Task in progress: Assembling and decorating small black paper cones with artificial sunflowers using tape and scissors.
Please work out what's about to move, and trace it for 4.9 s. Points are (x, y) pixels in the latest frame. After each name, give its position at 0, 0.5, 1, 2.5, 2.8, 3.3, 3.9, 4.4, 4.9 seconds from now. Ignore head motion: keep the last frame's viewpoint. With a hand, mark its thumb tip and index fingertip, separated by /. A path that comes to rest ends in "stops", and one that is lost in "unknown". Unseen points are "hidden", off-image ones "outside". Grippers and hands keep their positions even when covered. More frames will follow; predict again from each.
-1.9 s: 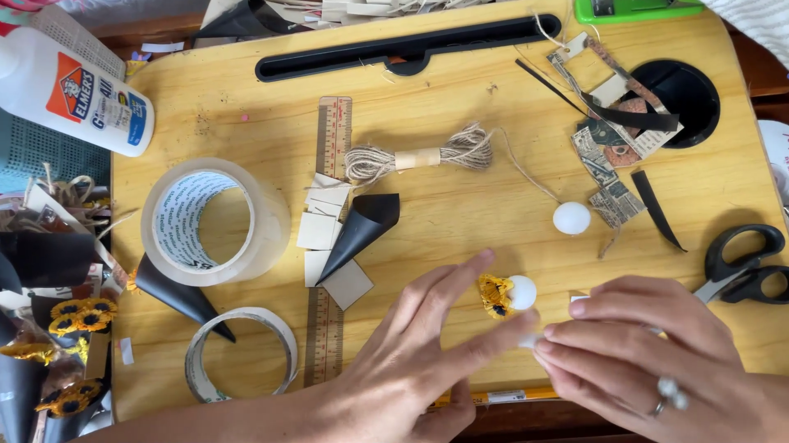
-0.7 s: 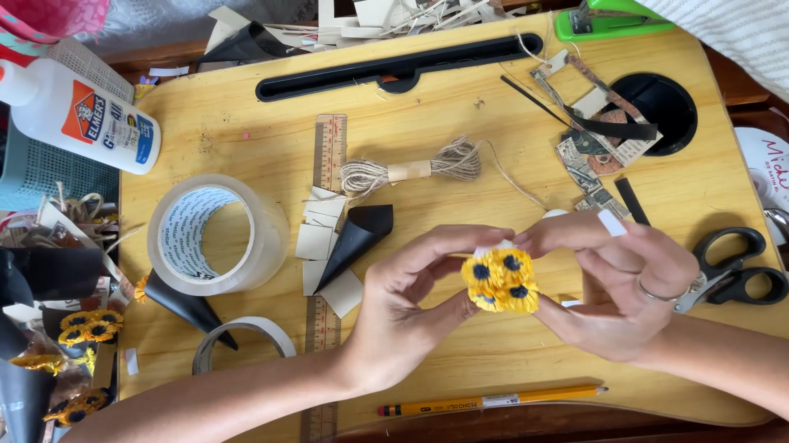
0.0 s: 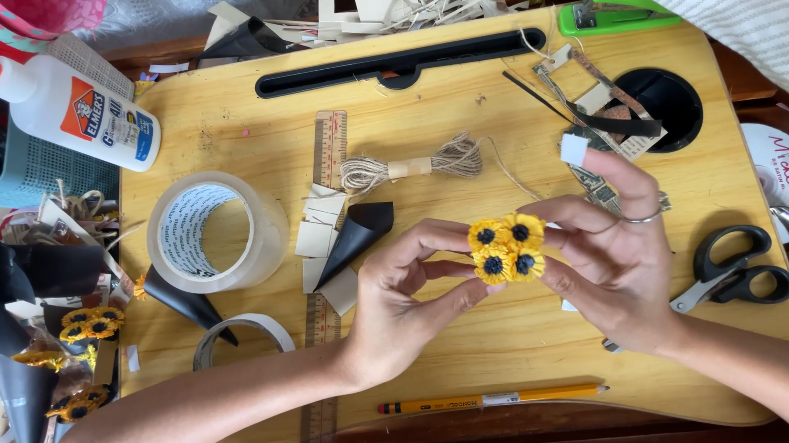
sunflower cluster on white foam ball: (507, 249) (508, 284) (513, 305) (508, 238) (506, 238) (506, 239) (503, 248) (499, 239) (501, 242)
small white double-sided tape piece: (573, 150) (589, 193) (610, 233) (517, 283) (509, 277) (508, 273) (500, 277) (503, 264) (508, 269)
left hand: (491, 289)/(479, 250) (490, 297)/(488, 247) (490, 300)/(503, 273) (485, 280)/(495, 237) (489, 278)/(497, 237) (493, 290)/(491, 236) (495, 295)/(496, 252) (487, 276)/(502, 243) (495, 283)/(499, 253)
right hand: (544, 267)/(587, 163) (533, 286)/(607, 198) (535, 294)/(628, 218) (541, 293)/(590, 246) (531, 291)/(569, 243) (528, 292)/(567, 245) (524, 297)/(563, 235) (528, 269)/(524, 253) (526, 279)/(531, 246)

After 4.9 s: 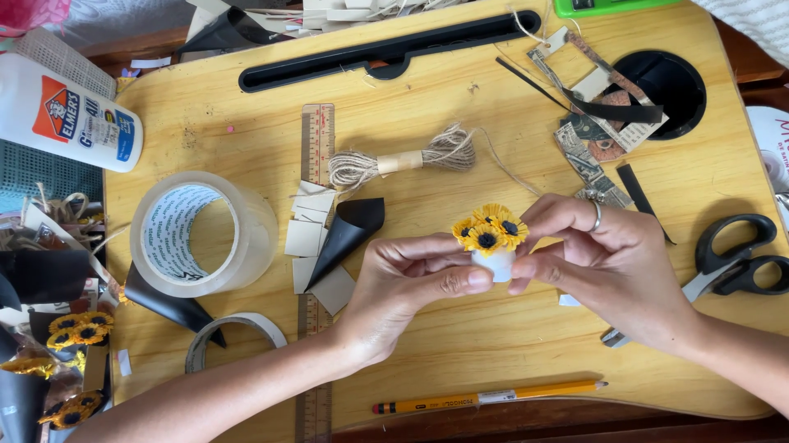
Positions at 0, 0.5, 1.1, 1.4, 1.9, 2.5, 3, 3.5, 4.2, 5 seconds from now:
sunflower cluster on white foam ball: (492, 241) (471, 225) (479, 235) (485, 239) (484, 237) (494, 246) stops
small white double-sided tape piece: (499, 269) (488, 250) (502, 261) (510, 266) (511, 265) hidden hidden hidden hidden (523, 263)
left hand: (486, 285)/(490, 252) (469, 270)/(460, 236) (485, 276)/(463, 261) (497, 281)/(473, 262) (496, 278)/(470, 261) (511, 293)/(489, 268) (504, 285)/(473, 259) (515, 282)/(476, 262) (513, 279)/(472, 259) (506, 282)/(476, 260)
right hand: (519, 279)/(524, 245) (518, 268)/(518, 230) (504, 273)/(514, 251) (520, 265)/(523, 252) (520, 265)/(525, 246) (532, 280)/(539, 254) (533, 270)/(539, 255) (530, 279)/(540, 259) (532, 278)/(537, 256) (537, 268)/(540, 263)

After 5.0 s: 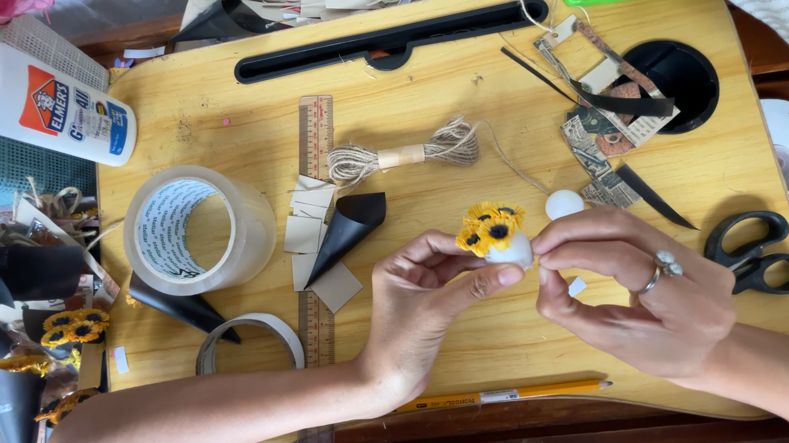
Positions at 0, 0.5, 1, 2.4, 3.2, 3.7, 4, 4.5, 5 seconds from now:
sunflower cluster on white foam ball: (497, 236) (503, 244) (495, 243) (501, 263) (523, 262) (502, 246) (503, 242) (512, 241) (525, 265)
small white double-sided tape piece: (528, 261) hidden hidden hidden hidden (540, 253) (538, 257) (544, 268) hidden
left hand: (509, 280)/(478, 257) (517, 290)/(486, 266) (506, 299)/(481, 262) (509, 279)/(487, 243) (518, 291)/(510, 241) (513, 291)/(497, 231) (510, 285)/(506, 236) (518, 295)/(529, 247) (523, 308)/(523, 246)
right hand: (542, 266)/(545, 261) (540, 274)/(549, 257) (540, 279)/(549, 257) (542, 266)/(562, 250) (558, 265)/(568, 265) (546, 274)/(559, 256) (547, 269)/(556, 255) (565, 272)/(568, 261) (557, 296)/(587, 269)

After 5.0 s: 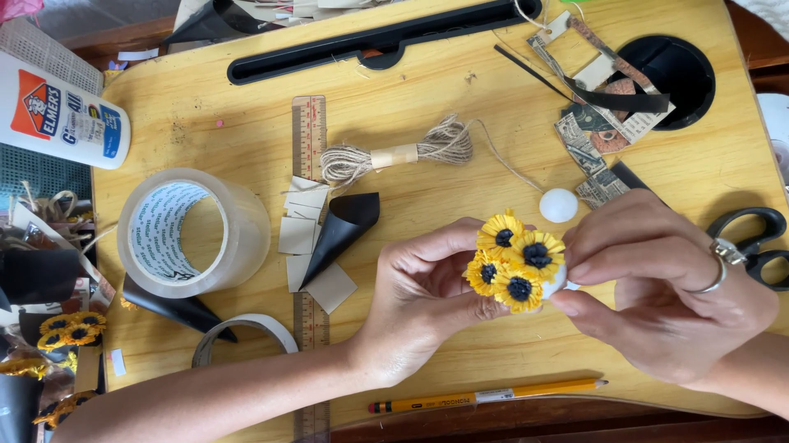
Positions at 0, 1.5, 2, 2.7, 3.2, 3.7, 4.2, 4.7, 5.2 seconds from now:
sunflower cluster on white foam ball: (518, 263) (508, 277) (508, 273) (518, 270) (512, 268) (511, 275) (512, 273) (508, 284) (498, 286)
left hand: (515, 307)/(515, 244) (474, 336)/(500, 311) (519, 313)/(500, 261) (534, 310)/(513, 268) (524, 307)/(503, 266) (517, 306)/(506, 272) (503, 308)/(504, 279) (504, 317)/(501, 308) (507, 323)/(486, 336)
right hand: (550, 294)/(579, 266) (519, 305)/(529, 247) (545, 282)/(553, 268) (551, 280)/(558, 268) (550, 280)/(551, 267) (544, 291)/(553, 275) (550, 301)/(554, 283) (554, 328)/(544, 291) (542, 346)/(552, 301)

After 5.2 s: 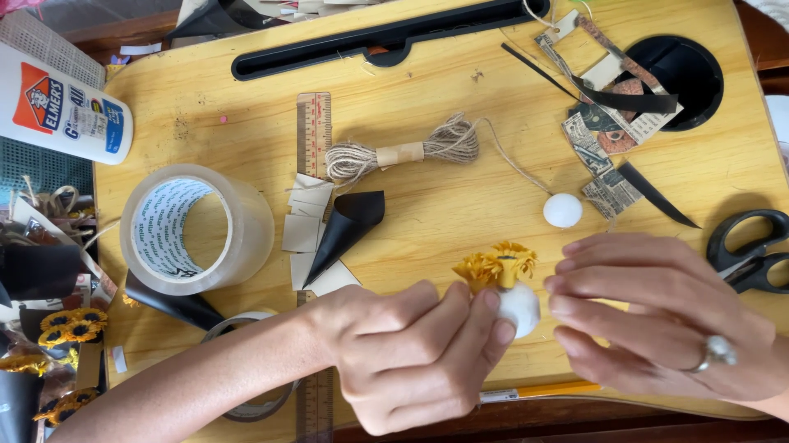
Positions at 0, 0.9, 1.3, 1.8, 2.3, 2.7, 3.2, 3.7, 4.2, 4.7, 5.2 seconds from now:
sunflower cluster on white foam ball: (505, 288) (506, 315) (509, 317) (512, 325) (511, 324) (514, 326) stops
small white double-sided tape piece: hidden (519, 353) (516, 354) (518, 358) (519, 362) (520, 366) stops
left hand: (514, 325)/(492, 338) (488, 346)/(503, 359) (465, 304)/(498, 367) (463, 310)/(500, 368) (471, 311)/(493, 367) (480, 317)/(499, 366) (485, 327)/(507, 370) (481, 324)/(503, 366) (485, 323)/(501, 370) (482, 325)/(503, 372) (484, 326)/(500, 363)
right hand: (547, 348)/(558, 303) (532, 363)/(549, 347) (548, 367)/(543, 363) (552, 367)/(549, 367) (540, 354)/(552, 357) (536, 363)/(554, 357) (539, 368)/(562, 360) (546, 371)/(539, 370) (550, 363)/(544, 368) (548, 364)/(561, 357) (543, 378)/(560, 358)

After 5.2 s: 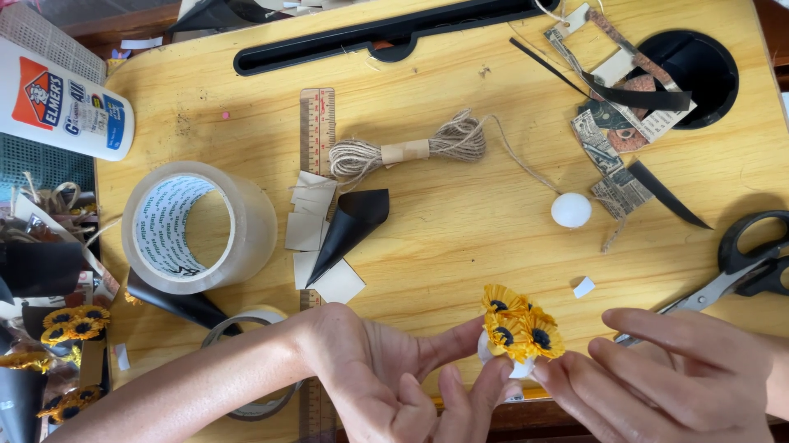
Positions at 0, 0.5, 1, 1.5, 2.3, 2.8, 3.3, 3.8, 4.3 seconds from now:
sunflower cluster on white foam ball: (519, 331) (515, 323) (515, 312) (524, 313) (470, 284) (488, 278) (529, 254) (531, 218) (593, 274)
black paper cone: (351, 226) (351, 226) (351, 226) (351, 226) (351, 226) (351, 226) (351, 226) (351, 226) (431, 279)
small white double-sided tape piece: (523, 369) (525, 358) (524, 343) (536, 343) hidden hidden (465, 277) (465, 277) hidden
left hand: (487, 326)/(504, 364) (479, 321)/(505, 367) (473, 305)/(510, 355) (492, 311)/(516, 353) (457, 323)/(457, 313) (469, 306)/(452, 284) (394, 287)/(380, 229) (368, 258)/(310, 221) (425, 294)/(425, 250)
right hand: (547, 379)/(565, 359) (547, 357)/(552, 356) (534, 347)/(552, 340) (530, 357)/(565, 347) (524, 297)/(513, 281) (530, 304)/(518, 218) (556, 299)/(533, 211) (560, 270)/(544, 181) (617, 333)/(619, 209)

